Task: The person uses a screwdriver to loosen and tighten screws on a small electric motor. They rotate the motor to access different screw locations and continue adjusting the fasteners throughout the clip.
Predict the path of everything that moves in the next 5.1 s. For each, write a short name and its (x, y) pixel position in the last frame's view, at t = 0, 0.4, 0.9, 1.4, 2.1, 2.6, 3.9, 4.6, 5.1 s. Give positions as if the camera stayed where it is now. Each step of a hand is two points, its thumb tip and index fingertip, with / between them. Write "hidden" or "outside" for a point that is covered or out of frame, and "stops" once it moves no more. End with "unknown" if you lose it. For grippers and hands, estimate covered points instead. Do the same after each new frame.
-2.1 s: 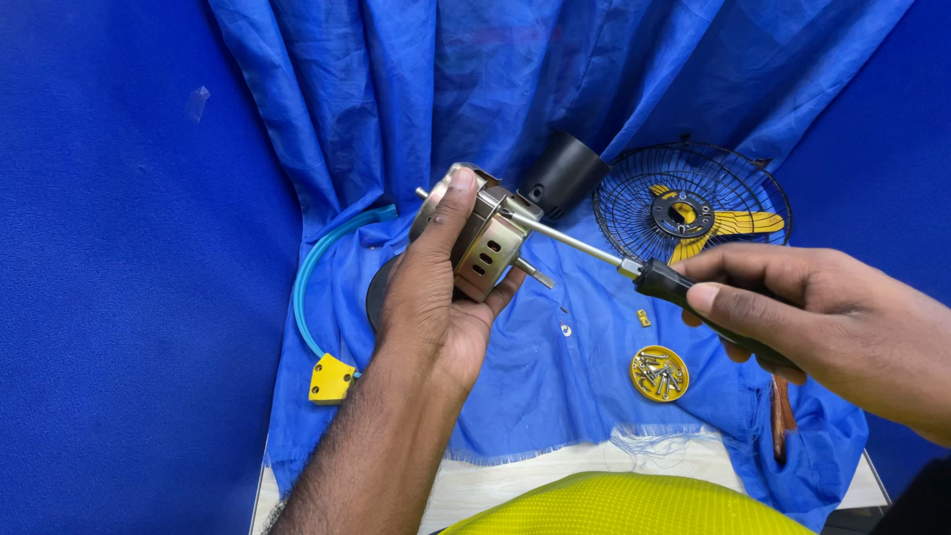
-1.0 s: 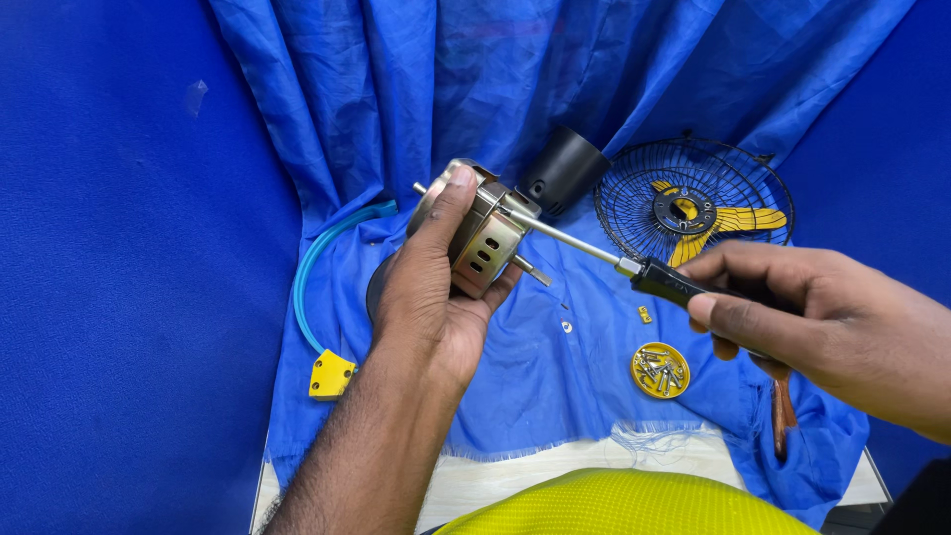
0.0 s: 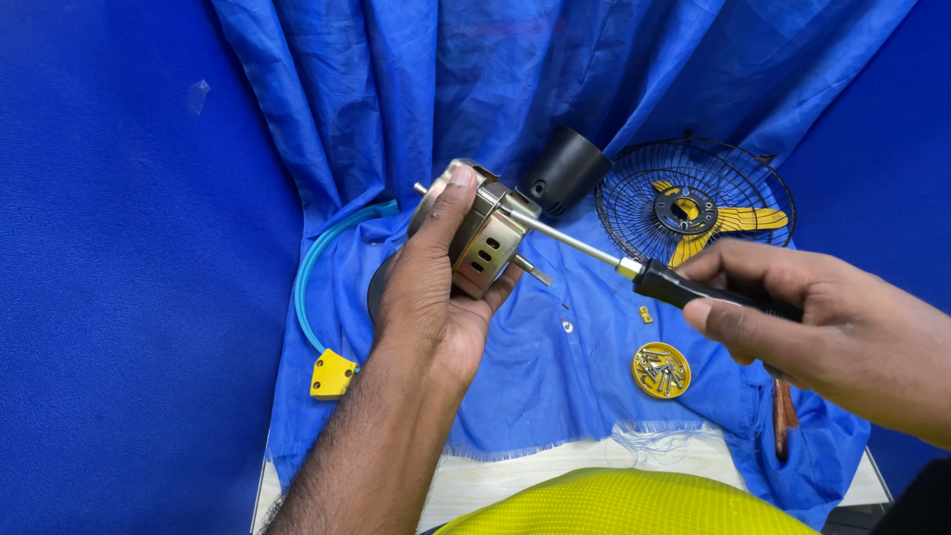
right hand: (688, 313)/(690, 300) (701, 291)/(702, 312) (704, 301)/(690, 305) (708, 298)/(705, 315) (702, 309)/(695, 291) (700, 312)/(690, 293) (692, 326)/(693, 294) (696, 298)/(686, 306) (692, 304)/(685, 304)

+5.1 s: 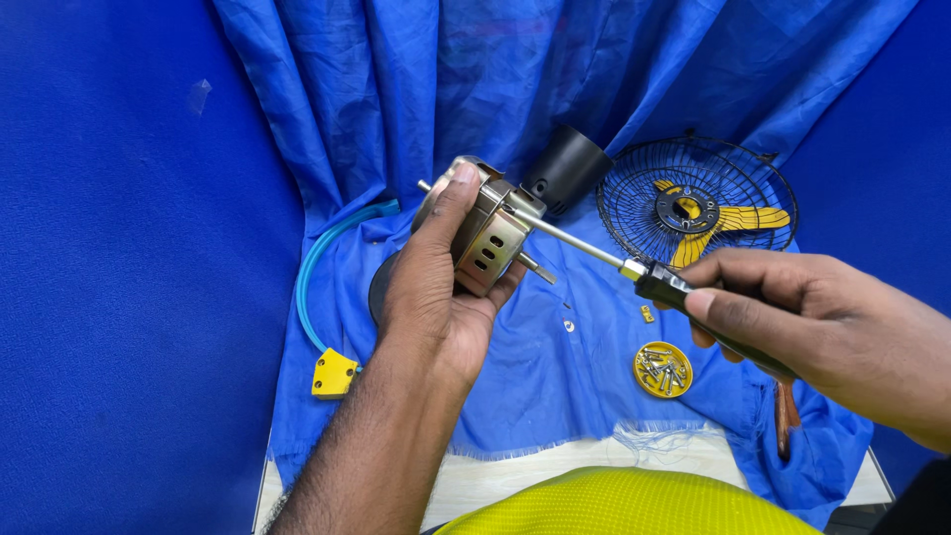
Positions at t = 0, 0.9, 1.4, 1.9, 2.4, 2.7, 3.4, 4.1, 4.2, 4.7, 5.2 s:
metal electric motor: (477, 227) (478, 224) (480, 225) (482, 224) (482, 226) (481, 225) (483, 227) (494, 235) (503, 239) (587, 219) (535, 271)
black-handled screwdriver: (657, 282) (653, 286) (656, 287) (656, 287) (657, 284) (653, 291) (660, 292) (708, 293) (679, 299) (638, 316) (715, 348)
long silver screw: (498, 204) (498, 201) (501, 202) (503, 202) (503, 203) (503, 202) (508, 207) hidden hidden hidden (676, 351)
left hand: (466, 176)/(464, 186) (462, 171)/(464, 187) (466, 172)/(467, 183) (465, 163)/(469, 183) (467, 165)/(468, 183) (466, 172)/(467, 185) (468, 175)/(466, 184) (482, 194)/(467, 209) (517, 195)/(501, 202) (643, 247)/(542, 177) (554, 237)/(530, 243)
right hand: (692, 302)/(686, 302) (679, 315)/(679, 315) (682, 329)/(690, 311) (676, 329)/(683, 308) (670, 331)/(683, 301) (676, 323)/(673, 312) (669, 333)/(685, 323) (680, 264)/(685, 308) (661, 284)/(629, 293) (620, 257)/(587, 262) (690, 327)/(667, 328)

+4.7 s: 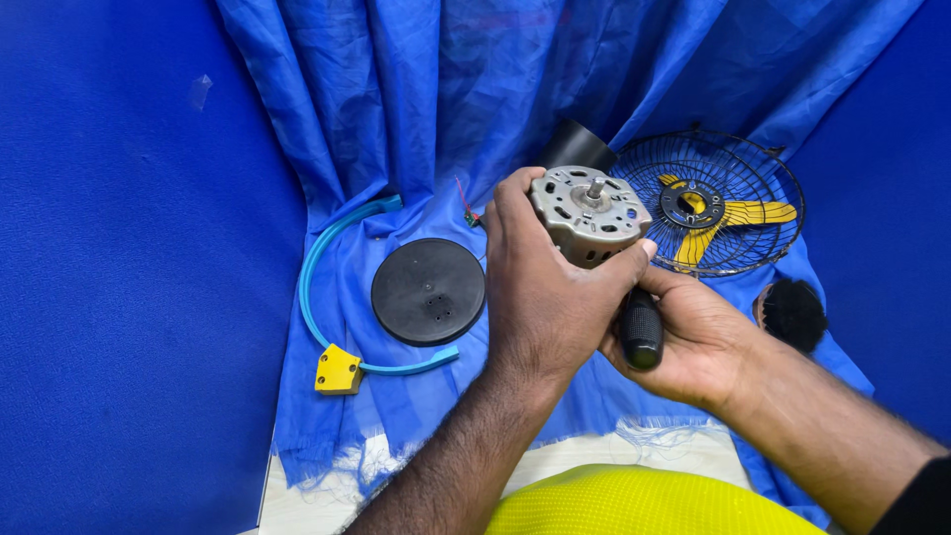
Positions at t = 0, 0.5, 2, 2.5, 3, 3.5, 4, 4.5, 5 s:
metal electric motor: (588, 217) (536, 270) (395, 307) (393, 301) (343, 291) (366, 298) (364, 300) (350, 318) (309, 330)
black-handled screwdriver: (639, 315) (717, 346) (509, 276) (519, 279) (454, 285) (493, 268) (461, 284) (438, 321) (444, 316)
round black base plate: (428, 291) (428, 291) (428, 291) (375, 236) (336, 265) (311, 300) (311, 300) (311, 300) (323, 307)
left hand: (645, 247)/(543, 175) (555, 235)/(530, 242) (413, 284)/(395, 295) (412, 275)/(391, 287) (359, 260)/(320, 275) (384, 273)/(376, 280) (376, 269)/(371, 282) (362, 288)/(350, 301) (325, 301)/(314, 319)
right hand: (622, 255)/(588, 260) (692, 325)/(669, 326) (489, 280)/(484, 275) (494, 282)/(497, 283) (429, 295)/(427, 294) (481, 286)/(484, 284) (454, 310)/(457, 293) (440, 348)/(444, 333) (420, 320)/(420, 327)

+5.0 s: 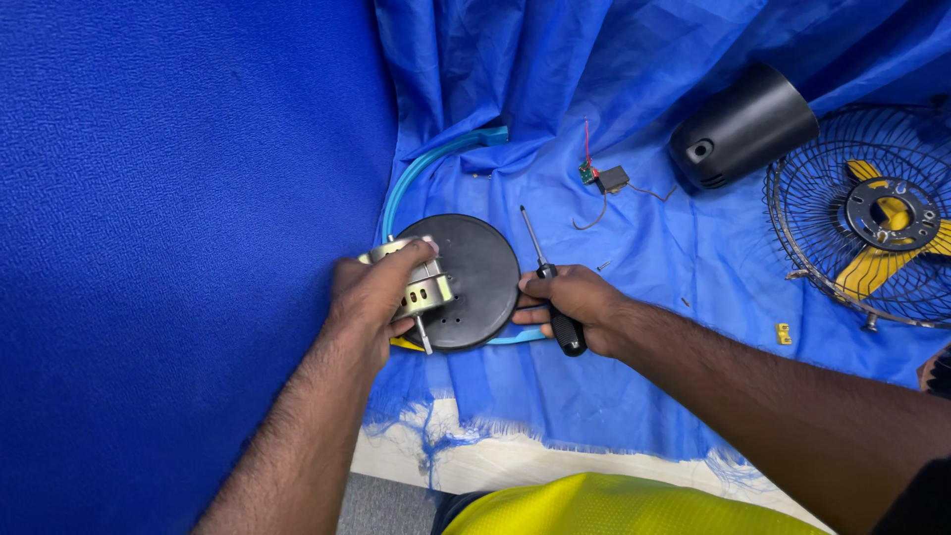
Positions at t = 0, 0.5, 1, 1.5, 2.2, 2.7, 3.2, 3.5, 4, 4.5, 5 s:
metal electric motor: (409, 276) (459, 250) (495, 239) (488, 235) (474, 240) (495, 254) (542, 279) (604, 297) (657, 315) (879, 295) outside
black-handled screwdriver: (551, 284) (651, 245) (661, 272) (542, 151) (505, 150) (586, 174) (793, 257) (830, 290) (879, 296) outside outside
round black base plate: (453, 281) (565, 222) (573, 253) (581, 238) stops
left hand: (433, 251)/(412, 262) (491, 229)/(461, 229) (534, 235)/(480, 202) (505, 208)/(500, 219) (486, 210)/(476, 226) (510, 219)/(481, 241) (562, 243)/(527, 259) (639, 258)/(585, 270) (696, 275)/(653, 274) (883, 243)/(894, 255) outside
right hand: (524, 283)/(520, 289) (618, 235)/(623, 238) (630, 274)/(652, 272) (523, 172)/(520, 159) (493, 171)/(505, 165) (562, 196)/(561, 192) (740, 264)/(738, 263) (786, 303)/(787, 305) (828, 283)/(827, 291) (932, 320)/(873, 281) outside/(944, 324)

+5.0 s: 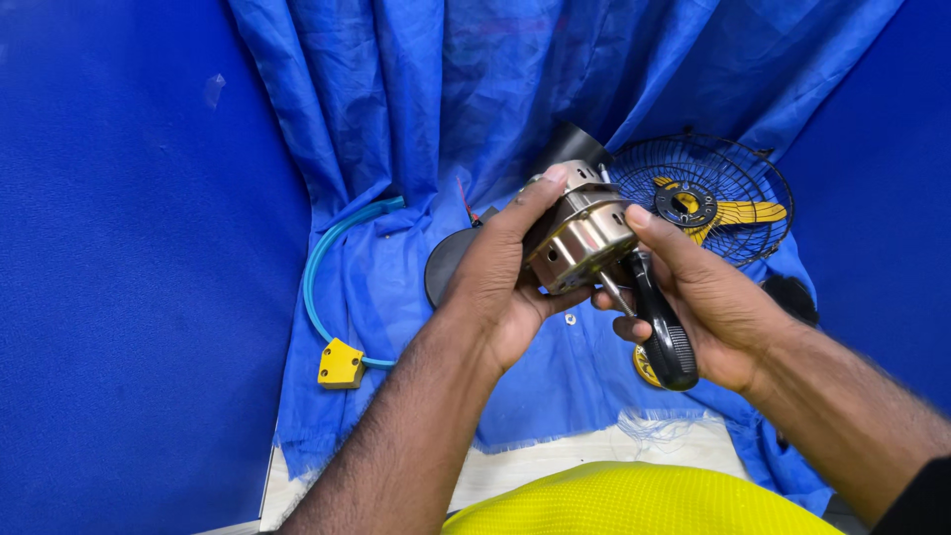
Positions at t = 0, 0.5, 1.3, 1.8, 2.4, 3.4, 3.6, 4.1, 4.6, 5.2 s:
metal electric motor: (574, 227) (532, 236) (519, 236) (522, 233) (509, 241) (510, 236) (510, 235) (508, 237) (509, 220) (511, 220)
black-handled screwdriver: (643, 282) (694, 253) (647, 303) (652, 299) (642, 279) (646, 265) (644, 266) (643, 268) (661, 254) (671, 252)
left hand: (550, 180)/(569, 189) (506, 186)/(520, 191) (496, 188)/(503, 196) (503, 186)/(507, 194) (487, 193)/(496, 210) (502, 198)/(497, 210) (502, 195)/(497, 207) (497, 199)/(499, 208) (506, 179)/(505, 190) (510, 183)/(509, 189)
right hand: (640, 210)/(595, 238) (698, 231)/(654, 234) (667, 282)/(624, 311) (668, 275)/(624, 306) (661, 300)/(648, 291) (670, 307)/(666, 269) (688, 275)/(673, 281) (674, 281)/(655, 281) (700, 280)/(685, 277) (706, 282)/(706, 267)

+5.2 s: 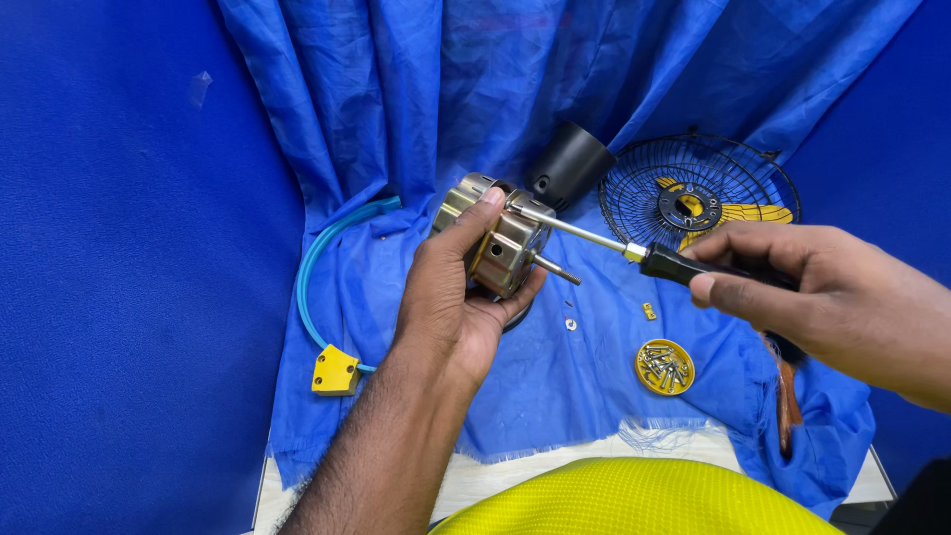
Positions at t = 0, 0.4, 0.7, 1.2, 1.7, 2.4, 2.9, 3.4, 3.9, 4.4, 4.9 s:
right hand: (693, 292)/(692, 276) (683, 287)/(668, 277) (692, 298)/(687, 265) (698, 299)/(692, 272) (689, 302)/(686, 271) (695, 290)/(698, 284) (698, 280)/(697, 291) (686, 288)/(673, 294) (689, 290)/(683, 291) (692, 303)/(689, 282) (688, 307)/(681, 280)

